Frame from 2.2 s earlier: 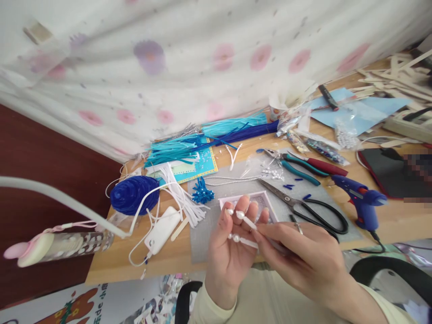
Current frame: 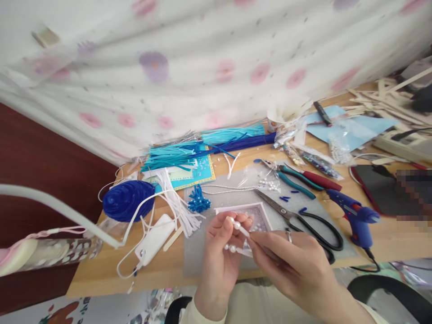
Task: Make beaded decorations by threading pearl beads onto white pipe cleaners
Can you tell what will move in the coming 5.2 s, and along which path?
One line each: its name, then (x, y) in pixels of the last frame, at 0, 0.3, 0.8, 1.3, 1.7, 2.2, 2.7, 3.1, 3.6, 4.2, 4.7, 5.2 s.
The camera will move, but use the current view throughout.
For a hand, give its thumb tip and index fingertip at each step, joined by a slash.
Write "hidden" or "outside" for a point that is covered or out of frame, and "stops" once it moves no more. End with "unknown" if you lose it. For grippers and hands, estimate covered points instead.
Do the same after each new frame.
folded white pipe cleaner with pearl beads: (244, 241) (245, 238) (245, 237) (244, 234) (242, 232) (241, 233) (244, 235) (246, 237) (251, 239) (253, 236) (255, 233) (256, 235)
left hand: (232, 217)/(233, 217) (231, 216)/(233, 216) (232, 214)/(233, 215) (230, 211)/(232, 213) (229, 208)/(231, 211) (231, 210)/(230, 211) (231, 213)/(232, 213) (232, 215)/(233, 215) (240, 219)/(238, 219) (244, 220)/(240, 217) (248, 223)/(246, 217) (251, 224)/(249, 219)
right hand: (255, 239)/(251, 252) (255, 236)/(247, 243) (255, 234)/(247, 242) (254, 232)/(251, 246) (252, 230)/(248, 244) (252, 228)/(247, 241) (255, 231)/(250, 244) (257, 234)/(250, 245) (263, 236)/(252, 242) (264, 237)/(256, 246) (264, 235)/(257, 241) (267, 237)/(261, 248)

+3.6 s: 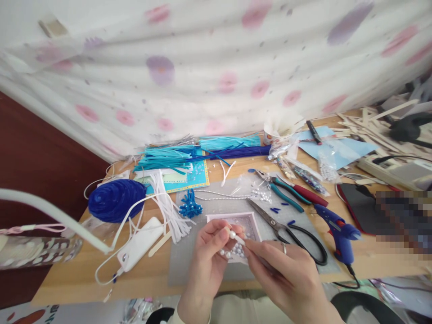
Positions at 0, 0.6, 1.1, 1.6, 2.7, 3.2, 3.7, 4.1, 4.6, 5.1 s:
folded white pipe cleaner with pearl beads: (240, 248) (242, 245) (244, 242) (245, 244) (248, 237) (253, 234) (254, 239) (255, 247) (240, 234) (232, 232)
left hand: (231, 227)/(228, 227) (235, 228)/(231, 225) (239, 232)/(236, 225) (241, 233)/(240, 227) (251, 232)/(254, 222) (256, 229)/(268, 224) (257, 227)/(262, 222) (258, 234)/(266, 234) (241, 222)/(242, 223) (227, 216)/(230, 217)
right hand: (252, 246)/(240, 251) (253, 247)/(244, 256) (253, 244)/(245, 250) (256, 247)/(249, 258) (252, 235)/(246, 235) (257, 231)/(250, 235) (257, 237)/(248, 242) (256, 241)/(254, 261) (245, 256)/(241, 262) (242, 263)/(242, 260)

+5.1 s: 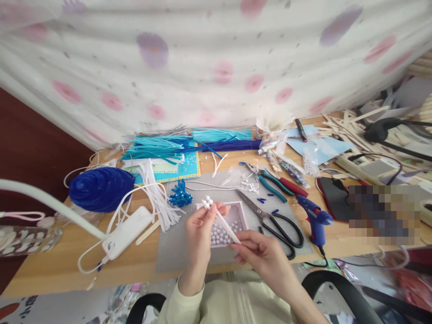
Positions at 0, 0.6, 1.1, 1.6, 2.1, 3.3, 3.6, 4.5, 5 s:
folded white pipe cleaner with pearl beads: (221, 219) (217, 219) (218, 220) (220, 219) (237, 230) (218, 229) (217, 222) (198, 230) (198, 226)
left hand: (217, 203)/(219, 205) (211, 200)/(212, 201) (211, 203)/(212, 205) (214, 203)/(220, 205) (239, 220)/(246, 223) (217, 219)/(216, 219) (218, 212)/(216, 212) (201, 210)/(204, 210) (200, 210)/(206, 211)
right hand: (230, 246)/(229, 244) (237, 247)/(233, 257) (241, 245)/(246, 259) (239, 245)/(240, 251) (233, 235)/(230, 245) (224, 250)/(233, 275) (229, 240)/(220, 253) (237, 236)/(223, 231) (304, 192)/(298, 190)

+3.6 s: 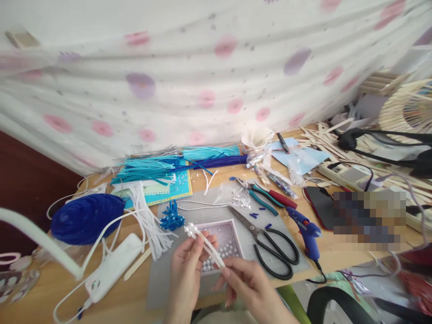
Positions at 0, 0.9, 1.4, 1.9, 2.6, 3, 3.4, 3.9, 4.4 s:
folded white pipe cleaner with pearl beads: (207, 247) (186, 259) (188, 253) (186, 248) (187, 261) (184, 266) (182, 270) (189, 278) outside
left hand: (206, 237)/(206, 235) (188, 237)/(193, 235) (189, 236)/(196, 235) (187, 239)/(194, 238) (192, 246)/(195, 249) (189, 249)/(195, 251) (187, 251)/(193, 255) (197, 259)/(203, 263) outside
right hand: (219, 267)/(213, 282) (229, 260)/(216, 255) (285, 208)/(282, 205) (302, 142)/(301, 165) (296, 170)/(289, 169) (230, 236)/(226, 240) (226, 235)/(224, 241) (214, 235)/(221, 246) (250, 282)/(246, 293)

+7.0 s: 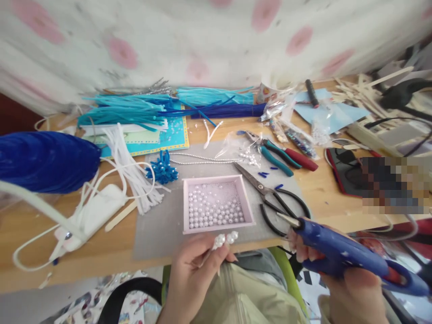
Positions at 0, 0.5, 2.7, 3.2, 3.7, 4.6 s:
folded white pipe cleaner with pearl beads: (216, 248) (214, 256) (213, 255) (213, 259) (206, 255) (201, 248)
blue hot glue gun: (348, 255) (317, 268) (314, 268) (320, 266) (344, 229) (337, 193)
left hand: (229, 241)/(233, 262) (223, 246)/(233, 257) (222, 247)/(233, 263) (222, 252)/(233, 256) (215, 246)/(224, 264) (209, 238)/(216, 260)
right hand: (359, 276)/(306, 260) (324, 296)/(293, 280) (309, 287)/(282, 243) (313, 285)/(283, 244) (331, 224)/(316, 231) (306, 189)/(318, 182)

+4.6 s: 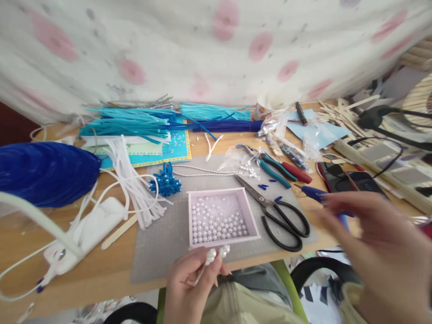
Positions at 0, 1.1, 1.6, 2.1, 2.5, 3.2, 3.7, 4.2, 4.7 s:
folded white pipe cleaner with pearl beads: (209, 263) hidden (245, 303) (251, 297) (245, 293) (246, 296) (245, 298) stops
small white pearl bead: hidden hidden hidden hidden (269, 255) (272, 271) (270, 273) (268, 276) (268, 277)
right hand: (307, 201)/(317, 195) (243, 213)/(249, 227) (281, 255)/(268, 255) (273, 257)/(263, 261) (269, 252)/(261, 256) (274, 266)/(262, 267) (272, 270)/(265, 269) (271, 270)/(263, 271) (268, 271)/(264, 274)

